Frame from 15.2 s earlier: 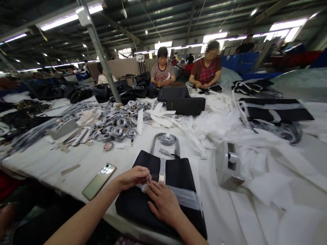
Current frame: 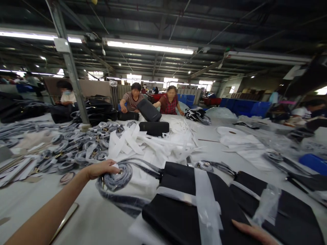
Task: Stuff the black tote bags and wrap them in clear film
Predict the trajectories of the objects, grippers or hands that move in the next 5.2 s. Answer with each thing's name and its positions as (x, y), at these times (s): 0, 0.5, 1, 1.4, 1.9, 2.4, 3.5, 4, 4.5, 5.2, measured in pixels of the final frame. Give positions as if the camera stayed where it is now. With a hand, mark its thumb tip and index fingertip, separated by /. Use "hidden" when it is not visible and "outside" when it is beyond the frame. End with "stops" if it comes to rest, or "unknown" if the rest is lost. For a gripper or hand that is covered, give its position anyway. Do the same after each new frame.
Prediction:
black tote bag with film band: (194, 208) (273, 233) (303, 195) (304, 178) (200, 152) stops
black tote bag with wrapped handles: (154, 128) (154, 128) (154, 128) (154, 128) (154, 128) (154, 128) (154, 128) (158, 128) (158, 109) (142, 109)
left hand: (120, 171)/(119, 172) (189, 150)/(185, 151) (227, 155)/(215, 145) (199, 173)/(195, 173) (124, 191)/(116, 185) (141, 190)/(135, 172) (142, 164)/(140, 154) unknown

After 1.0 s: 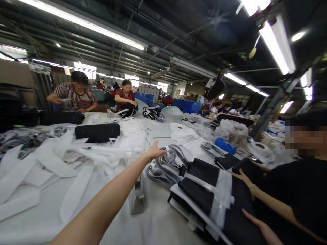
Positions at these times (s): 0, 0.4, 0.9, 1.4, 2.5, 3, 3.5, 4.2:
black tote bag with film band: (215, 201) (214, 194) (78, 193) stops
black tote bag with wrapped handles: (97, 132) (97, 132) (97, 132) (97, 132) (97, 132) (105, 129) (100, 105) outside
left hand: (167, 152)/(159, 142) (139, 183)/(138, 181) outside (54, 238)/(46, 210) (74, 185)/(71, 171) unknown
right hand: (237, 211)/(233, 216) (224, 212)/(225, 219) unknown

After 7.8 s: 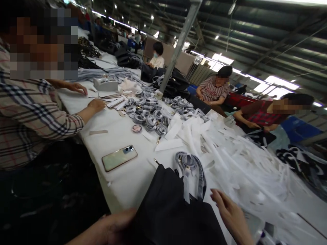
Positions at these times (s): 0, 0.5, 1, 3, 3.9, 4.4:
black tote bag with wrapped handles: (174, 214) (173, 195) (174, 197) (171, 198) (186, 203) (187, 209)
left hand: (150, 207)/(156, 227) (153, 216)/(152, 200) (170, 167)/(173, 181) (150, 230)/(152, 186) (170, 242)/(175, 204) (165, 229)/(169, 227)
right hand: (214, 190)/(211, 191) (175, 155)/(174, 167) (182, 157)/(179, 166) unknown

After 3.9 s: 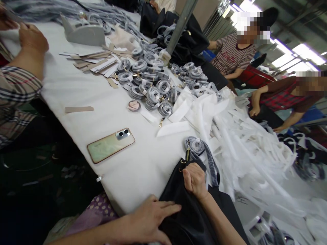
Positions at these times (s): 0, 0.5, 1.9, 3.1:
black tote bag with wrapped handles: (197, 211) (196, 216) outside (182, 218)
left hand: outside/(181, 207) (167, 231)/(172, 229) (176, 215)/(170, 193) (158, 206)/(159, 186)
right hand: (186, 169)/(187, 181) (191, 175)/(194, 167) outside outside/(210, 221)

